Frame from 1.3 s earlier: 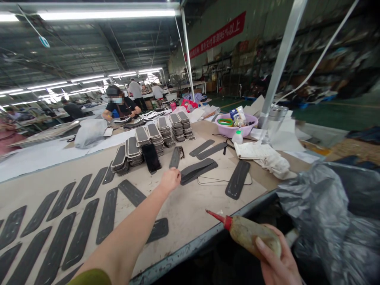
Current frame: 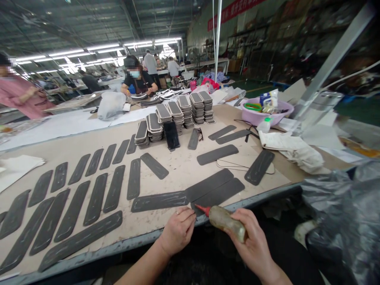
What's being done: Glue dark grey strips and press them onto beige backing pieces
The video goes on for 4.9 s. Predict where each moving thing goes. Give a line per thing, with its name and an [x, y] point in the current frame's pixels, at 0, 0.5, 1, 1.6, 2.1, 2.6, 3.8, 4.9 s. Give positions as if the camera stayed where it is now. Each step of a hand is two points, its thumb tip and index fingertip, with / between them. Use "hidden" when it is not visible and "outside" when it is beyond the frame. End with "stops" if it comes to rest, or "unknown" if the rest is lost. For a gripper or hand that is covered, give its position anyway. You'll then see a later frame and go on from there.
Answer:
glue squeeze bottle with red nozzle: [224, 221] [239, 211] [261, 202] [231, 225] [237, 229] [266, 211] [264, 209] [235, 207]
left hand: [193, 220]/[200, 217] [194, 220]/[200, 216] [194, 219]/[200, 216] [194, 220]/[200, 217] [194, 220]/[201, 217] [194, 219]/[201, 217] [195, 219]/[201, 218] [188, 213]/[194, 206]
right hand: [228, 227]/[231, 218] [243, 218]/[247, 211] [262, 204]/[270, 201] [234, 231]/[238, 222] [241, 235]/[244, 226] [266, 214]/[274, 210] [266, 214]/[274, 210] [239, 211]/[244, 202]

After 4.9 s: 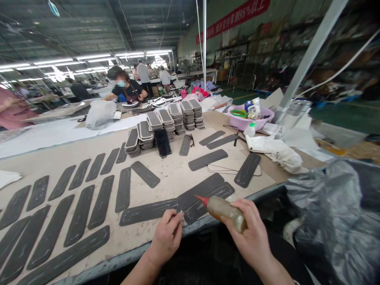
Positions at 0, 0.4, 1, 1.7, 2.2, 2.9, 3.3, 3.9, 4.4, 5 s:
glue squeeze bottle with red nozzle: [224, 211] [201, 208] [219, 198] [229, 196] [206, 214] [231, 202] [231, 198] [222, 205] [227, 204] [244, 195]
right hand: [228, 215]/[232, 206] [205, 212]/[206, 204] [224, 203]/[225, 194] [230, 201]/[235, 194] [210, 217]/[210, 208] [233, 206]/[236, 198] [233, 202]/[236, 195] [225, 208]/[228, 201] [230, 206]/[234, 199] [245, 198]/[251, 193]

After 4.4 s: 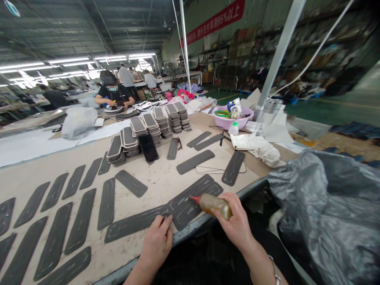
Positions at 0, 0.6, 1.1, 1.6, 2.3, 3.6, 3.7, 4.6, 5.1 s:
glue squeeze bottle with red nozzle: [213, 205] [228, 194] [227, 192] [236, 191] [205, 218] [178, 245] [177, 247] [208, 220] [170, 239]
dark grey rounded strip: [191, 193] [190, 194] [190, 193] [186, 197] [189, 196] [189, 194] [189, 192] [168, 171] [172, 172]
left hand: [167, 226]/[173, 217] [167, 226]/[173, 216] [167, 226]/[173, 216] [165, 223]/[170, 221] [164, 211]/[163, 213] [166, 214]/[167, 216] [164, 206]/[165, 209] [147, 181]/[148, 183] [151, 186]/[152, 186]
right hand: [216, 207]/[219, 199] [229, 197]/[234, 191] [230, 192]/[235, 187] [237, 192]/[246, 188] [209, 220]/[212, 208] [191, 252]/[179, 246] [191, 252]/[179, 247] [211, 225]/[215, 214] [179, 241]/[170, 236]

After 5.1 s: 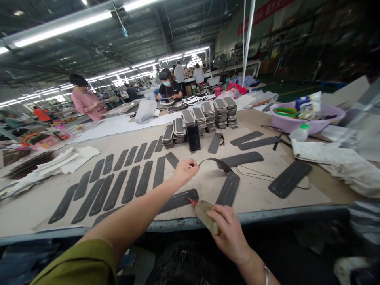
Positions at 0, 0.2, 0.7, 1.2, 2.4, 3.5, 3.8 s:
glue squeeze bottle with red nozzle: [207, 215] [207, 214] [210, 214] [224, 220] [210, 223] [247, 210] hidden
dark grey rounded strip: [216, 162] [208, 169] [207, 181] [205, 186] [207, 181] [205, 159] [181, 159]
left hand: [195, 168]/[196, 169] [192, 183]/[193, 184] [191, 194]/[190, 196] [191, 196]/[190, 197] [195, 187]/[193, 188] [187, 154]/[187, 155] [145, 155]/[145, 156]
right hand: [215, 221]/[208, 213] [214, 221]/[211, 210] [212, 218]/[213, 208] [227, 225]/[229, 214] [216, 230]/[215, 219] [245, 212]/[251, 204] unknown

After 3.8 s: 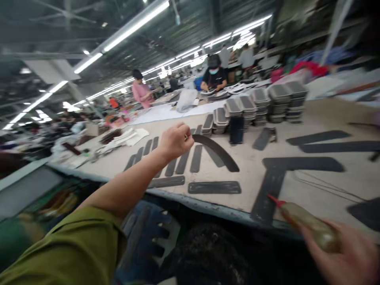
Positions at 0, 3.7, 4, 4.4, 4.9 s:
glue squeeze bottle with red nozzle: hidden [275, 212] [297, 213] [320, 216] [350, 223]
dark grey rounded strip: [268, 196] [268, 196] [268, 196] [258, 195] [257, 183]

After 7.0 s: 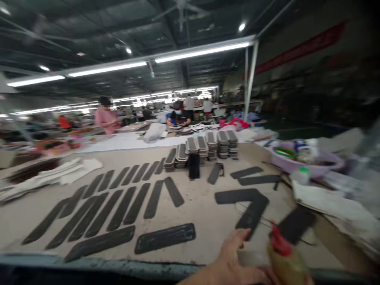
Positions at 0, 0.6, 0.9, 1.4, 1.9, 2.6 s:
glue squeeze bottle with red nozzle: [287, 263] [240, 260] [325, 266] [339, 242] [343, 244] [343, 244]
left hand: outside/[251, 233] [244, 267]/[233, 235] outside/[251, 258] unknown
right hand: [264, 253]/[251, 236] outside/[250, 243] [312, 274]/[330, 259] [327, 247]/[354, 252] [310, 273]/[318, 265] outside/[245, 273]

